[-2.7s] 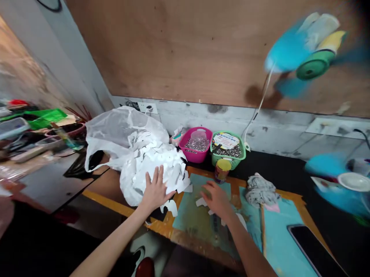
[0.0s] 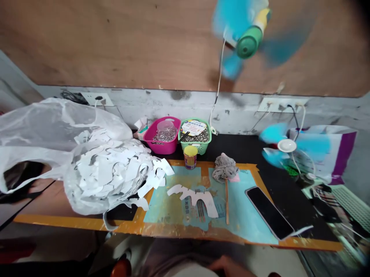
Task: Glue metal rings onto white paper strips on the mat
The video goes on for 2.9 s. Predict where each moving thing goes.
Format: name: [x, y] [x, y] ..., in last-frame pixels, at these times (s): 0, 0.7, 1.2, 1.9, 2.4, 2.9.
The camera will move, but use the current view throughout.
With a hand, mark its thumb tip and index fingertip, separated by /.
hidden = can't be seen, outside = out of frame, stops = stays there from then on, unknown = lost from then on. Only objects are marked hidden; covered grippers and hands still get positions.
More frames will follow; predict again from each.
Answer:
grey and pink rag bundle on a wooden stick: [225, 169] [225, 167] [228, 169] [214, 168] [223, 174] [232, 180]
black smartphone: [269, 212] [269, 212] [269, 212] [269, 212] [263, 202] outside

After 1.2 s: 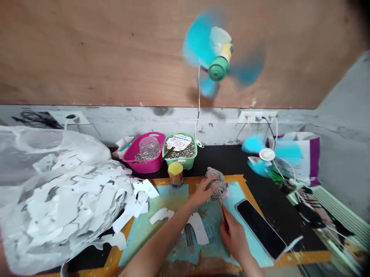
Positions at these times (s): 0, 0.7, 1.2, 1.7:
grey and pink rag bundle on a wooden stick: [216, 185] [200, 187] [211, 192] [222, 198]
black smartphone: [260, 229] [260, 229] [254, 218] outside
left hand: [217, 185]/[218, 180] [199, 194]/[193, 177] unknown
right hand: [224, 221]/[220, 203] [209, 240]/[207, 215] [251, 229]/[258, 209] outside

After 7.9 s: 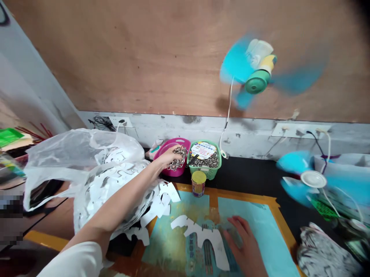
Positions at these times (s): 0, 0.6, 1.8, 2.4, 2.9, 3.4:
small bunch of white paper strips: [202, 234] [202, 234] [202, 234] [202, 234] [194, 238] [195, 224]
small jar with yellow lid: [198, 183] [205, 184] stops
handful of metal rings: [177, 159] [182, 183] [188, 192] stops
left hand: [182, 158]/[183, 150] [187, 184]/[185, 176] [184, 185]/[187, 186] [187, 182]/[192, 181] [192, 184]/[196, 183] [190, 235]/[199, 219]
right hand: [227, 232]/[227, 221] [200, 191]/[207, 182] [211, 196]/[211, 193] [214, 193]/[212, 192] [215, 244]/[204, 227] [208, 234]/[196, 224]

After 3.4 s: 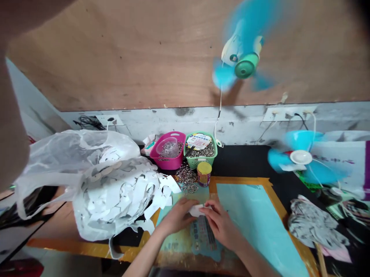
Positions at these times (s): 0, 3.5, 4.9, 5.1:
printed paddle fan with black handle: [198, 142] [194, 137] [182, 140] [182, 140]
handful of metal rings: hidden hidden [213, 141] [225, 153]
left hand: [194, 220]/[200, 205] [181, 153]/[185, 151] [183, 160]/[181, 153] [185, 164]/[183, 158]

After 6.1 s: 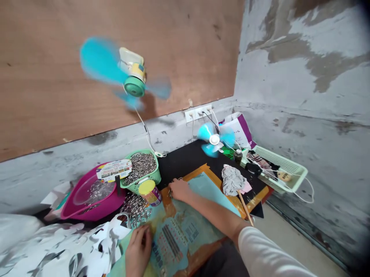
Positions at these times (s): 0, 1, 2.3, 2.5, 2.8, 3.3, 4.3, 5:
right hand: [172, 192]/[170, 189] [169, 186]/[173, 183] [168, 178]/[167, 173] [150, 166]/[151, 164] [136, 179]/[136, 168] [139, 175]/[140, 171] [141, 174]/[142, 169] [139, 170]/[141, 166]

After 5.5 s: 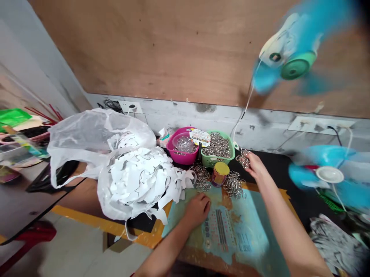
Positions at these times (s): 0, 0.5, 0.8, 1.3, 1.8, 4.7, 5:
handful of metal rings: [243, 160] [232, 179] stops
left hand: [208, 203]/[211, 204] [207, 203]/[210, 202] [208, 201]/[212, 201] [202, 191]/[203, 189] [185, 181]/[185, 171] unknown
right hand: [242, 152]/[243, 156] [231, 182]/[232, 180] [240, 181]/[233, 177] [238, 181]/[232, 176] [241, 183]/[233, 176] [233, 194]/[238, 184] [278, 234]/[273, 226]

